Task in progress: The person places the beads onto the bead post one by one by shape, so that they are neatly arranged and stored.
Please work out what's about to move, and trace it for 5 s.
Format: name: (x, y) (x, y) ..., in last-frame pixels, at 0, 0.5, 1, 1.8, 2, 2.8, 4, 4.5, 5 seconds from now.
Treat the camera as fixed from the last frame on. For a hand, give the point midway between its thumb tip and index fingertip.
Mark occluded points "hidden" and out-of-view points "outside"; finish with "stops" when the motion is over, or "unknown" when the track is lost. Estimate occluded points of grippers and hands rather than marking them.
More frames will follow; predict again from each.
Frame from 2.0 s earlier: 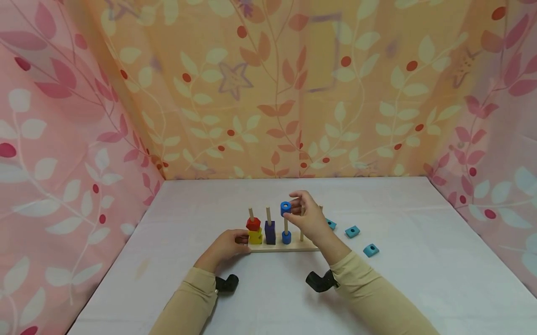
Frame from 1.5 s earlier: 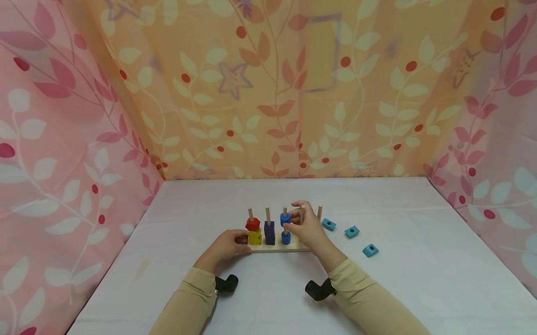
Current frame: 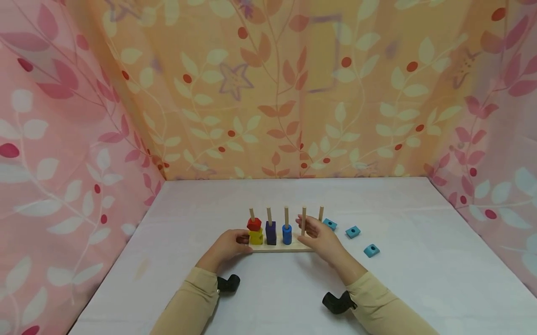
teal half-round bead: (372, 250) (372, 250) (372, 250) (371, 253) (370, 251) (350, 206) (303, 204) (303, 208) (302, 218)
right hand: (296, 227) (332, 236) (373, 237) (374, 254) (374, 253) (353, 208) (305, 205) (304, 210) (305, 219)

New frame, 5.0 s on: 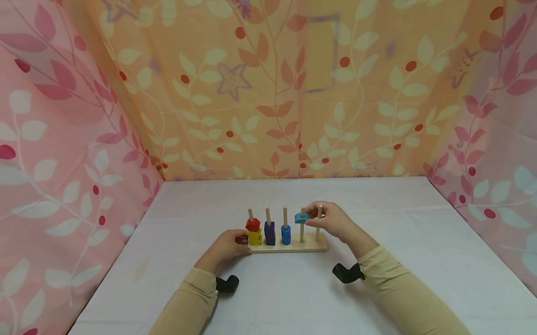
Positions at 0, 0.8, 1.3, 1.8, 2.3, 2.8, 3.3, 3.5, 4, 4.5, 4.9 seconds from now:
teal half-round bead: (301, 218) (301, 238) stops
right hand: (304, 219) (304, 238) (305, 240) (339, 225) (351, 234) (347, 233) (348, 234) (348, 235) (351, 236) (352, 234) (354, 230)

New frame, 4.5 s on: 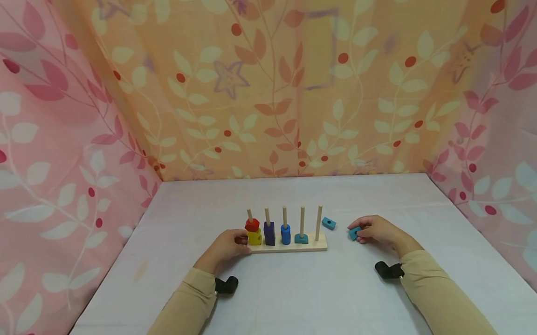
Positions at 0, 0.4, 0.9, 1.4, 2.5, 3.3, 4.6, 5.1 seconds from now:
teal half-round bead: (354, 233) (356, 233) (358, 233) (355, 232) (317, 189) (303, 202) (301, 228) (301, 233)
right hand: (352, 233) (354, 229) (356, 228) (353, 230) (317, 190) (303, 203) (303, 230) (303, 236)

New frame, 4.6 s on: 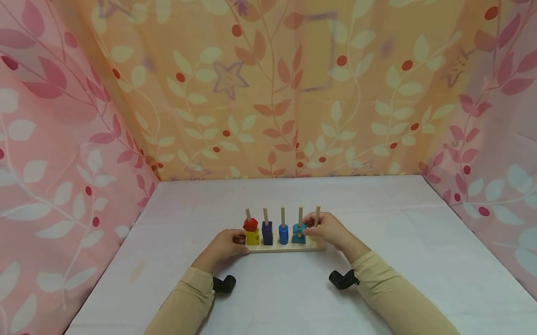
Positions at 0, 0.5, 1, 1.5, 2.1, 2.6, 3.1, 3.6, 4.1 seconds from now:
teal half-round bead: (326, 224) (326, 224) (326, 224) (326, 224) (325, 225) (325, 225) (330, 216) (331, 201) (309, 195)
right hand: (301, 229) (301, 236) (307, 233) (329, 220) (325, 226) (325, 228) (330, 216) (327, 198) (308, 197)

